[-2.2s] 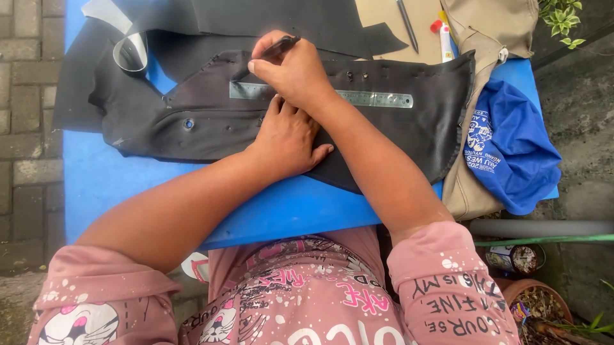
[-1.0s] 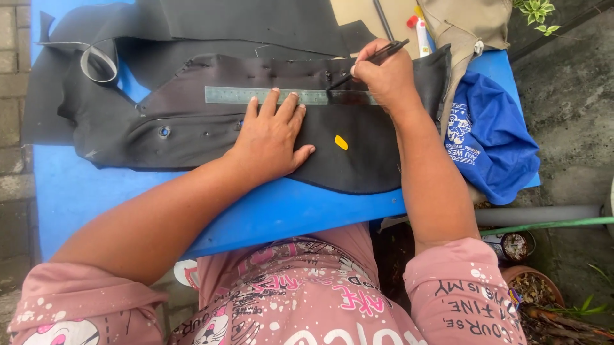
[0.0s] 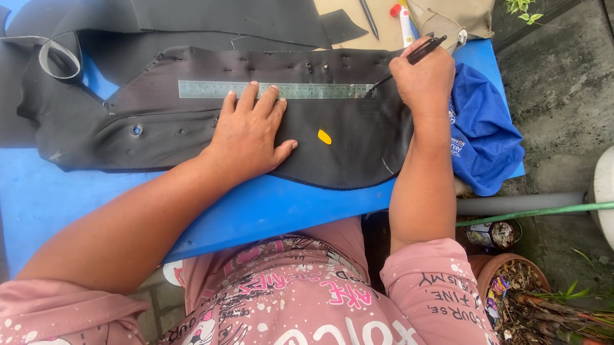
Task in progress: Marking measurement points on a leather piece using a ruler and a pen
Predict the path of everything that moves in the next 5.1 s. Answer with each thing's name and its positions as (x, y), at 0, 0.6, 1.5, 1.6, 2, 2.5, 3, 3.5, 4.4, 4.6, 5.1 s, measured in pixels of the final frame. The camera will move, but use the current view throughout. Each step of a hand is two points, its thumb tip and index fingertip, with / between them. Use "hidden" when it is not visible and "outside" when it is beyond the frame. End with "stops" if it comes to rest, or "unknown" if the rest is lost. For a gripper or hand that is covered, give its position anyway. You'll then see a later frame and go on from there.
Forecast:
black pen: (408, 60) (396, 64) (345, 72) (358, 70) (356, 70) (382, 64) (223, 74) (198, 84) (264, 87) (291, 80) (343, 60)
left hand: (295, 146)/(281, 99) (296, 146)/(280, 98) (295, 147)/(280, 98) (295, 147)/(280, 98) (295, 147)/(280, 98) (294, 147)/(279, 98) (295, 140)/(289, 97) (291, 138)/(282, 107) (295, 161)/(281, 132) (297, 157)/(276, 141) (302, 159)/(281, 101)
right hand: (402, 62)/(403, 60) (385, 74)/(385, 74) (330, 77)/(333, 78) (348, 75)/(347, 74) (343, 76)/(345, 75) (373, 71)/(371, 67) (205, 80)/(206, 76) (185, 93)/(184, 92) (253, 95)/(252, 93) (277, 87)/(278, 84) (325, 66)/(327, 62)

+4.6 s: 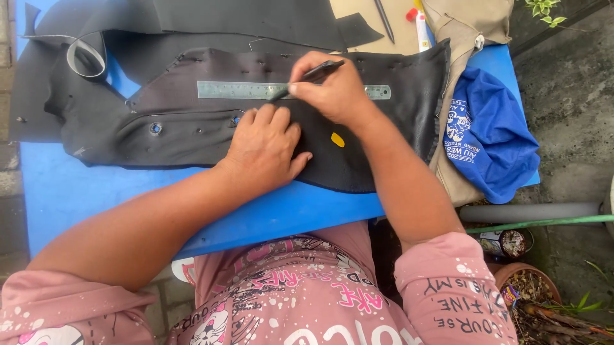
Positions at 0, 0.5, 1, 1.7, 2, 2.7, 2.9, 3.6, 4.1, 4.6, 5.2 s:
black pen: (306, 80) (358, 61) (383, 60) (401, 61) (330, 54) (273, 46) (321, 50) (390, 59) (412, 60) (416, 60) (372, 65)
left hand: (309, 157)/(289, 140) (313, 159)/(294, 101) stops
right hand: (292, 87)/(293, 84) (339, 67)/(342, 63) (373, 62)/(371, 61) (398, 64)/(398, 61) (310, 58)/(316, 55) (266, 52)/(261, 54) (311, 56)/(311, 55) (379, 64)/(377, 61) (410, 64)/(410, 61) (406, 69)/(410, 69) (361, 75)/(362, 69)

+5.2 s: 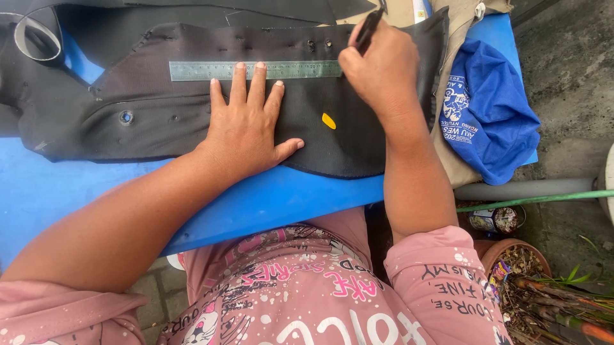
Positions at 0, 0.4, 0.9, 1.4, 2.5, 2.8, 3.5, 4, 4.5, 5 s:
black pen: (363, 40) (348, 43) (371, 41) (289, 35) (225, 21) (311, 23) (325, 52) (366, 46) (423, 25) (407, 30)
left hand: (302, 145)/(280, 82) (302, 145)/(283, 83) (302, 145)/(282, 83) (302, 145)/(281, 83) (303, 144)/(279, 81) (304, 143)/(281, 83) (295, 136)/(263, 72) (293, 136)/(259, 77) (298, 141)/(286, 86) (297, 139)/(278, 80)
right hand: (352, 52)/(353, 46) (336, 54)/(334, 50) (359, 52)/(355, 47) (268, 43)/(273, 33) (211, 33)/(210, 26) (297, 25)/(300, 21) (308, 62)/(311, 57) (350, 57)/(351, 53) (414, 30)/(412, 24) (405, 33)/(402, 25)

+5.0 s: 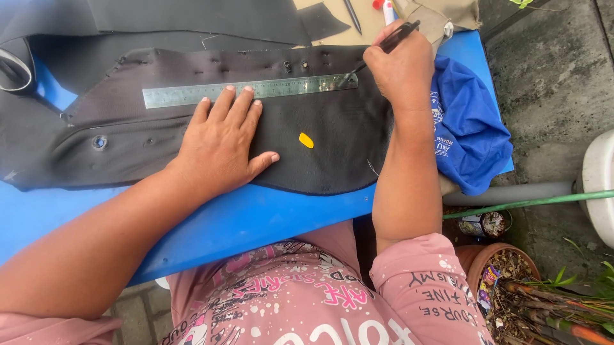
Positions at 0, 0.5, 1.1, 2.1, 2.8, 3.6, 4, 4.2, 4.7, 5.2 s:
black pen: (380, 51) (384, 44) (360, 49) (383, 53) (301, 65) (339, 56) (283, 57) (210, 63) (166, 61) (222, 36)
steel ruler: (251, 90) (243, 93) (241, 92) (238, 92) (236, 93) (238, 92) (241, 92) stops
left hand: (277, 158)/(256, 101) (278, 157)/(253, 97) (287, 164)/(269, 105) (287, 162)/(268, 103) stops
right hand: (378, 54)/(374, 47) (358, 53)/(360, 49) (347, 57)/(350, 51) (371, 62)/(373, 62) (298, 73)/(311, 77) (326, 68)/(324, 63) (263, 66)/(267, 58) (196, 73)/(197, 65) (156, 73)/(152, 67) (211, 51)/(209, 49)

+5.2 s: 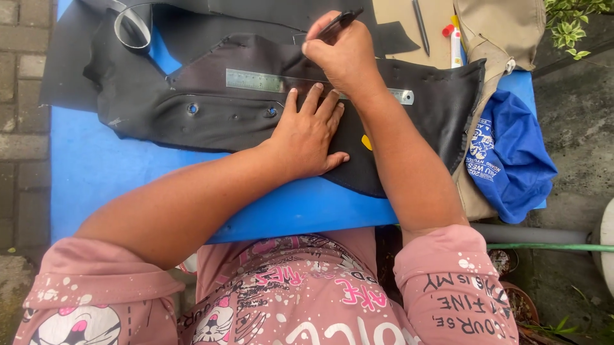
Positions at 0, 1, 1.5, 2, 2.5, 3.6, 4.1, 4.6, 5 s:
black pen: (324, 35) (373, 49) (263, 60) (263, 79) (323, 78) (412, 68) (390, 63) (342, 42) (269, 31)
left hand: (348, 157)/(341, 103) (349, 158)/(343, 103) (344, 149)/(347, 104) (348, 151)/(341, 110) (347, 164)/(351, 120) (340, 147)/(331, 97) (338, 147)/(329, 95) (339, 148)/(320, 91) (340, 148)/(319, 96)
right hand: (310, 47)/(309, 44) (357, 52)/(359, 50) (243, 65)/(250, 58) (248, 85)/(254, 85) (305, 83)/(312, 83) (406, 43)/(406, 62) (356, 69)/(369, 76) (315, 51)/(319, 42) (250, 46)/(249, 44)

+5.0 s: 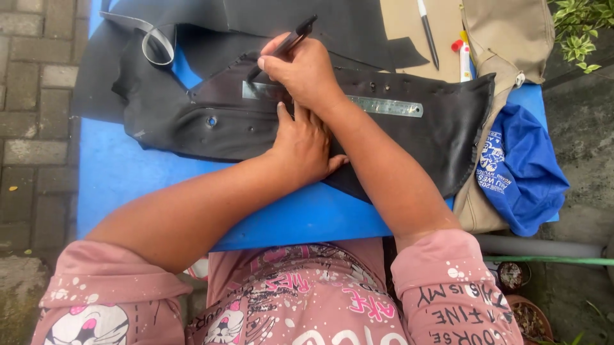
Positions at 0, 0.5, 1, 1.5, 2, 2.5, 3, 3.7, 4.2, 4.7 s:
black pen: (282, 48) (315, 42) (348, 54) (419, 66) (415, 70) (438, 74) (465, 77) (456, 82) (408, 77) (398, 83)
left hand: (348, 160)/(328, 109) (345, 161)/(326, 101) (347, 161)/(327, 102) (350, 158)/(332, 102) (354, 165)/(349, 113) (351, 163)/(347, 111) stops
right hand: (264, 62)/(263, 60) (292, 63)/(289, 61) (335, 68)/(329, 69) (395, 72)/(396, 71) (388, 77)/(399, 68) (417, 84)/(422, 80) (448, 88)/(450, 82) (444, 98)/(443, 95) (394, 98)/(393, 95) (377, 94)/(384, 92)

